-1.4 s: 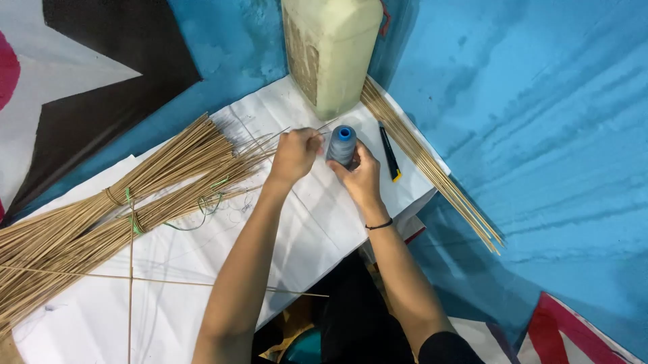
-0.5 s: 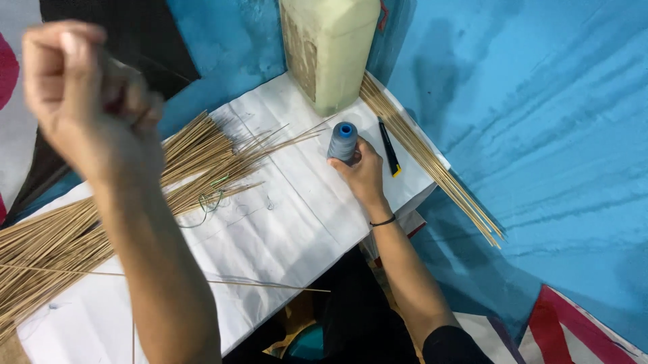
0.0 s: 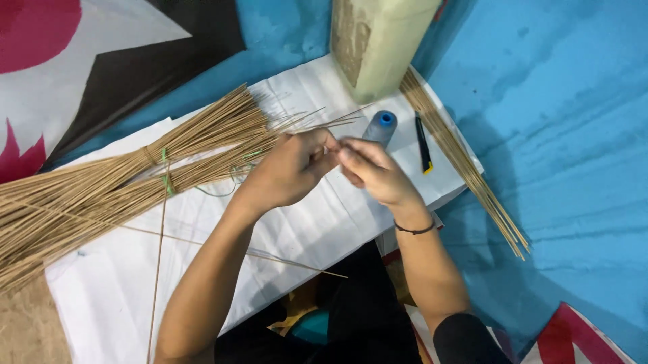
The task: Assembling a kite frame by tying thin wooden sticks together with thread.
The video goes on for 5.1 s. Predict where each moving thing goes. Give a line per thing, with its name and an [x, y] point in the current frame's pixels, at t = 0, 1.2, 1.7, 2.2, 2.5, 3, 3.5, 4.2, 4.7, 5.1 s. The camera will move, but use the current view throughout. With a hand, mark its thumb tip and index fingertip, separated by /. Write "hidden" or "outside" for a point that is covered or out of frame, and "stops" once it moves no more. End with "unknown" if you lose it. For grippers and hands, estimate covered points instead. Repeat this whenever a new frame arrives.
left hand: [334, 160]/[338, 156] [270, 187]/[276, 191] [247, 196]/[253, 206] [219, 209]/[228, 225] [208, 202]/[219, 214] [149, 198]/[159, 213] [18, 198]/[40, 215] [238, 200]/[243, 211] [214, 208]/[218, 220] [217, 203]/[222, 213]
right hand: [342, 149]/[331, 162] [339, 162]/[344, 128] [358, 146]/[355, 160] [358, 159]/[359, 142] [272, 202]/[252, 199] [331, 175]/[327, 179] [351, 169]/[348, 177] [289, 183]/[286, 198] [370, 148]/[363, 162] [301, 169]/[300, 136]

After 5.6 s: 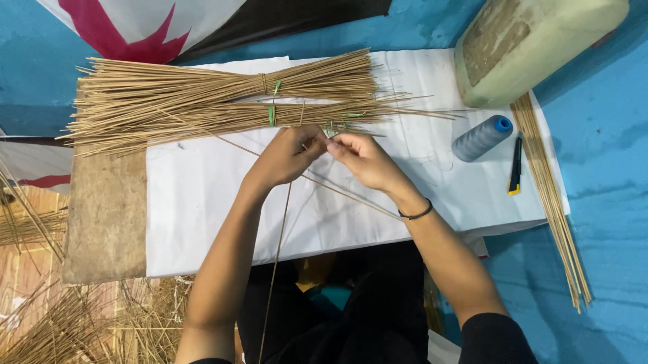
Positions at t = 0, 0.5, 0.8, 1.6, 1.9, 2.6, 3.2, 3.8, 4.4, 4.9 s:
cross-shaped frame of thin wooden sticks: [294, 172] [299, 173] [310, 174] [295, 170] [303, 180] [303, 184] [261, 157] [235, 155] [252, 184] [292, 198]
left hand: [326, 146]/[325, 150] [305, 181]/[292, 181] [310, 185]/[299, 183] [294, 180]/[295, 182] [305, 188]/[304, 189] [305, 194]/[310, 173] [268, 164]/[262, 150] [242, 158]/[235, 149] [246, 188]/[249, 180] [297, 205]/[300, 195]
right hand: [332, 146]/[326, 153] [331, 151]/[328, 158] [340, 149]/[335, 155] [361, 151]/[349, 138] [313, 176]/[305, 167] [312, 178]/[309, 177] [336, 214]/[334, 216] [400, 186]/[391, 188] [489, 92]/[485, 99] [319, 195]/[300, 188]

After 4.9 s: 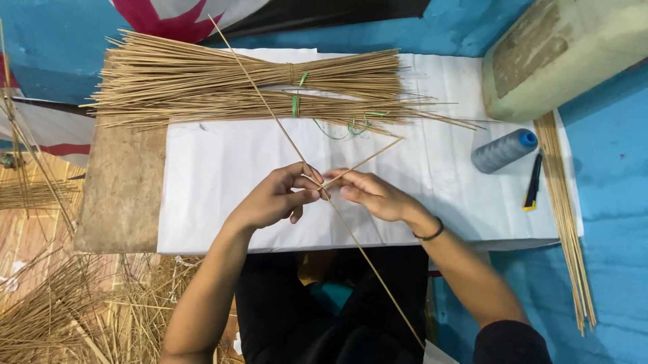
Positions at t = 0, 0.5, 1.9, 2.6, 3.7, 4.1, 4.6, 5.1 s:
cross-shaped frame of thin wooden sticks: [322, 187] [320, 192] [287, 163] [280, 159] [181, 131] [220, 131] [213, 141] [282, 146]
left hand: [319, 196]/[322, 187] [318, 201]/[321, 192] [283, 164]/[283, 161] [283, 169]/[282, 153] [183, 138]/[176, 130] [220, 137]/[213, 127] [217, 146]/[211, 138] [283, 153]/[276, 143]
right hand: [342, 188]/[322, 180] [373, 155]/[365, 159] [453, 174]/[442, 170] [386, 138]/[382, 137] [500, 143]/[487, 146] [396, 182]/[409, 121] [500, 134]/[556, 104] [348, 151]/[337, 121]

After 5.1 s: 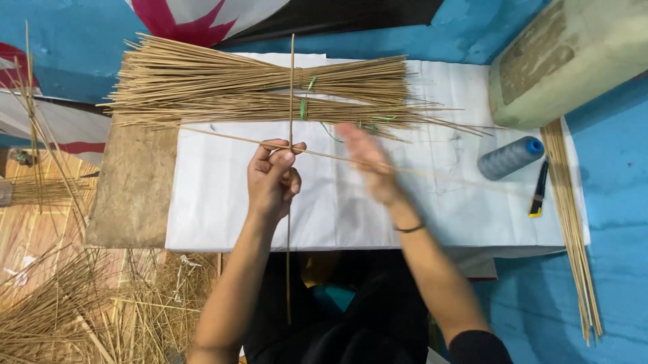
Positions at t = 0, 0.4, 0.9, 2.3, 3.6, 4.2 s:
cross-shaped frame of thin wooden sticks: [291, 149] [281, 153] [284, 158] [273, 171] [275, 147] [247, 157]
left hand: [291, 155]/[284, 145] [282, 158]/[276, 150] [254, 154]/[279, 154] [251, 188]/[298, 157] [272, 152]/[276, 144] [242, 161]/[246, 170]
right hand: [354, 154]/[345, 125] [309, 170]/[304, 174] [319, 171]/[312, 172] [312, 175]/[305, 177] [384, 193]/[378, 191] [433, 167]/[430, 164]

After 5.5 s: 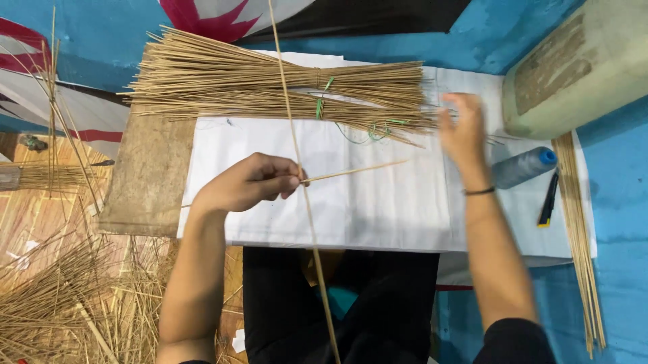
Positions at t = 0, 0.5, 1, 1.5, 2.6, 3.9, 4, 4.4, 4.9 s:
cross-shaped frame of thin wooden sticks: [304, 181] [332, 151] [310, 164] [293, 202] [323, 186] [282, 160] [273, 155] [299, 155] [307, 166]
left hand: [296, 181]/[304, 191] [328, 155]/[335, 151] [305, 168]/[311, 162] [286, 203]/[295, 205] [317, 187]/[326, 188] [279, 165]/[283, 153] [270, 160]/[271, 148] [297, 162]/[297, 146] [303, 172]/[307, 158]
right hand: [444, 111]/[443, 97] [361, 163]/[354, 164] [383, 177]/[379, 176] [291, 123]/[290, 122] [406, 165]/[400, 156] [487, 138]/[484, 139] [489, 148]/[485, 151] [385, 184]/[383, 156] [335, 175]/[326, 181]

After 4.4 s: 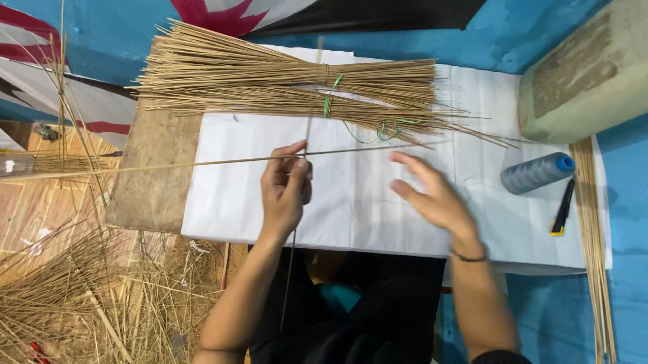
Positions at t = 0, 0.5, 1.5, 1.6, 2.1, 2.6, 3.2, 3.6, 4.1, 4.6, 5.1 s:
cross-shaped frame of thin wooden sticks: [305, 155] [313, 166] [319, 173] [321, 174] [329, 177] [332, 179] [328, 179] [328, 177] [325, 174] [317, 168] [316, 170]
left hand: [302, 161]/[303, 145] [309, 171]/[313, 158] [314, 177]/[321, 165] [316, 179]/[323, 166] [324, 181]/[331, 170] [326, 183]/[332, 174] [324, 183]/[328, 171] [323, 182]/[330, 172] [321, 179]/[327, 167] [314, 172]/[319, 163] [312, 175]/[314, 158]
right hand: [392, 186]/[392, 157] [341, 176]/[332, 181] [348, 178]/[340, 175] [345, 178]/[339, 172] [340, 168]/[338, 156] [341, 170]/[332, 161] [341, 177]/[324, 167] [330, 186]/[334, 165] [342, 189]/[346, 177] [348, 192]/[344, 192] [343, 193]/[338, 197]

